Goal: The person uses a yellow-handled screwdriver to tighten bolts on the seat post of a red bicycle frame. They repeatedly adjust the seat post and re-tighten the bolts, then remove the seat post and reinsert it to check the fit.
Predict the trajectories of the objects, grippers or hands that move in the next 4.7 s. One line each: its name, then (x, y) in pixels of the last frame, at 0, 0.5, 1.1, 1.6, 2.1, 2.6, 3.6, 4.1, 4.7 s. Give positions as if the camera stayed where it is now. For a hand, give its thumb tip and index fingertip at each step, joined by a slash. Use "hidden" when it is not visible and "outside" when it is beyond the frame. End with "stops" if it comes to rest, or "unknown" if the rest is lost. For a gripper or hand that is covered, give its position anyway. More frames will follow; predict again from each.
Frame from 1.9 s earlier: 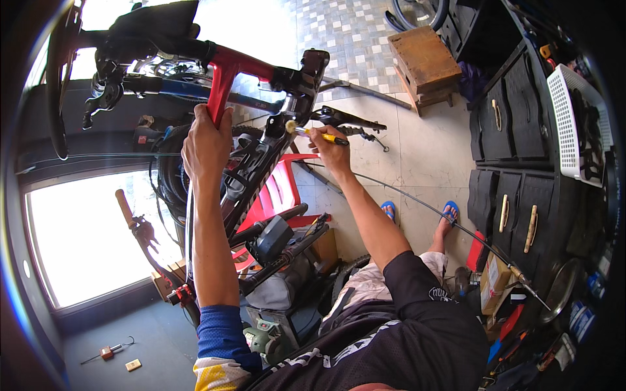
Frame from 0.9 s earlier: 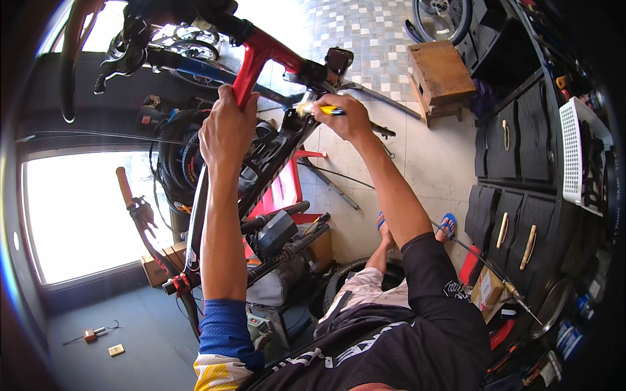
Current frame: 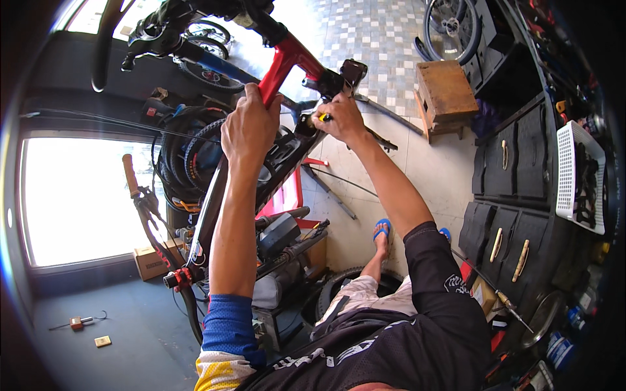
yellow-handled brush: (322, 116) (327, 112) (366, 110) (326, 110) (348, 113) (487, 180) (531, 347) (531, 347) hidden
metal air blow gun with hose: (506, 301) (506, 301) (506, 301) (506, 301) (506, 301) (506, 301) (506, 301) (510, 299) (368, 143)
left hand: (278, 97)/(256, 95) (282, 98)/(259, 98) (283, 98)/(261, 97) (284, 97)/(263, 97) (284, 98)/(263, 98) (282, 97)/(268, 98) (285, 97)/(263, 95) (288, 95)/(265, 94) (252, 135)/(231, 127)
right hand: (314, 121)/(317, 116) (324, 117)/(326, 110) (354, 109)/(360, 117) (317, 108)/(327, 106) (342, 107)/(347, 111) (485, 172)/(490, 169) (471, 316)/(471, 315) (524, 285)/(519, 279) (360, 145)/(375, 144)

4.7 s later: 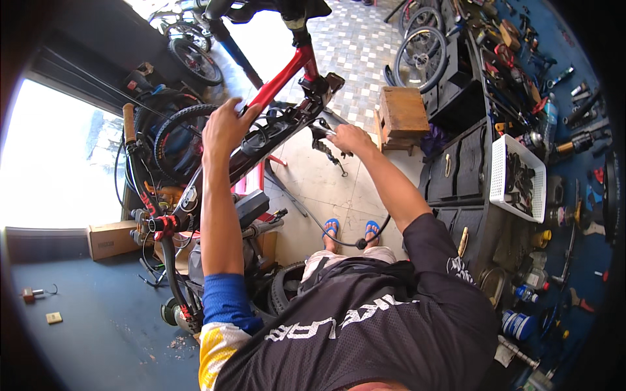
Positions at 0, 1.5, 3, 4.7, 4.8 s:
metal air blow gun with hose: (335, 135) (299, 110) (321, 137) (328, 136) (356, 146)
left hand: (259, 107)/(238, 100) (255, 124)/(231, 132) (252, 126)/(226, 128) (249, 129)/(224, 132) (246, 128)/(225, 130)
right hand: (327, 138)/(338, 140) (309, 111)/(306, 106) (320, 140)/(327, 143) (325, 145)/(331, 142) (351, 157)/(356, 144)

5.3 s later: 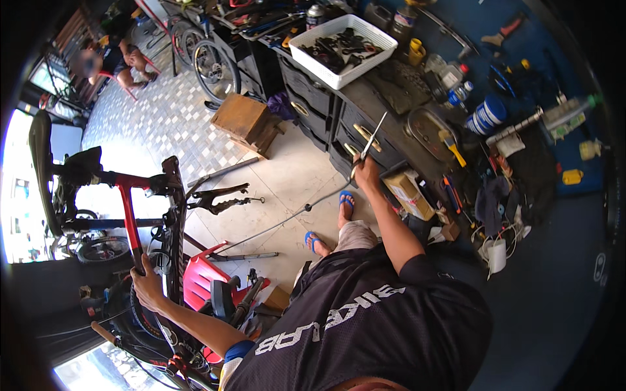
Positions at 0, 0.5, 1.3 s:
yellow-handled brush: (452, 148) (452, 148) (455, 131)
left hand: (143, 255)/(133, 269) (136, 226)/(123, 233) (136, 224)/(125, 231)
right hand: (353, 153)/(357, 154) (391, 154)/(389, 158) (458, 128)/(462, 125)

